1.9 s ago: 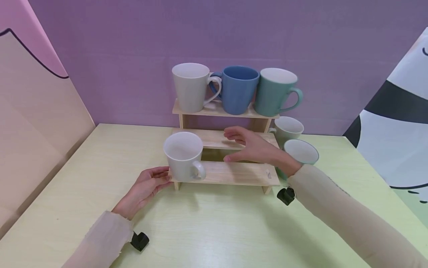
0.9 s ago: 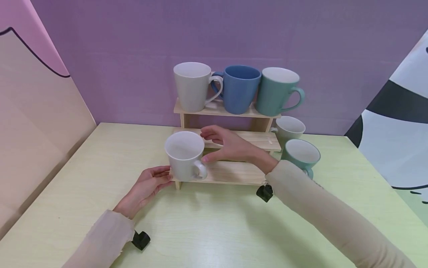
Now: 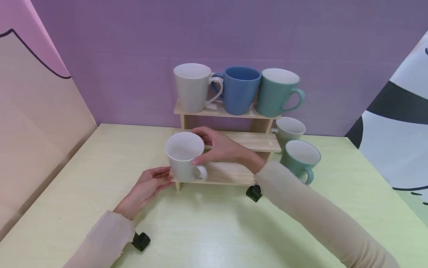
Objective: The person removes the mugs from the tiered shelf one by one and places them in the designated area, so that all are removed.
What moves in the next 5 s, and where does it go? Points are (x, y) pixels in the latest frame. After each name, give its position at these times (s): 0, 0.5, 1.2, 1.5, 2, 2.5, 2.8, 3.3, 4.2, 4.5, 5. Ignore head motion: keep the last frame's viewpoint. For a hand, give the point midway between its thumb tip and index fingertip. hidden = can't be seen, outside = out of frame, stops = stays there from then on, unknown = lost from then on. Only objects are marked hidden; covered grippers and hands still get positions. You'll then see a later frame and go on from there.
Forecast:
white mug: (185, 156) (185, 157) (184, 157) (184, 157) (190, 158) (199, 162) (209, 165) (225, 166) (259, 171) (268, 173) (283, 177)
right hand: (200, 146) (196, 147) (194, 148) (194, 148) (199, 150) (210, 153) (219, 155) (234, 157) (268, 161) (277, 163) (292, 168)

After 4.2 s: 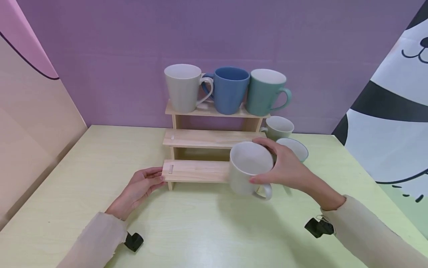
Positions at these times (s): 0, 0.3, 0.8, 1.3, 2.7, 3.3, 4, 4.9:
white mug: (250, 168) (258, 170) (273, 174) (284, 177) (314, 192) (324, 190) (329, 179) (327, 167)
right hand: (258, 158) (266, 160) (281, 165) (293, 168) (324, 183) (334, 180) (339, 170) (336, 158)

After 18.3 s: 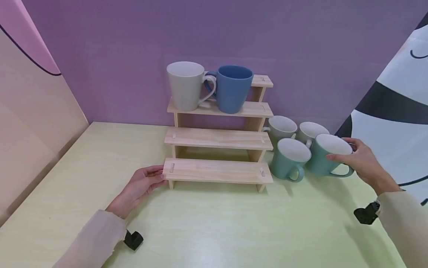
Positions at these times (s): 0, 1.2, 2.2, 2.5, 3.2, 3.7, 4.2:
right hand: (338, 147) (334, 152) (330, 156) (332, 155) (332, 142) (325, 134) (315, 126)

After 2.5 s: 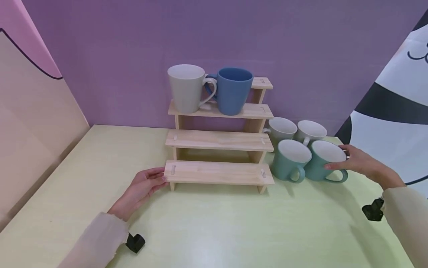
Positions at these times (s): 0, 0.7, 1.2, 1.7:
right hand: (333, 156) (333, 142) (325, 135) (315, 127)

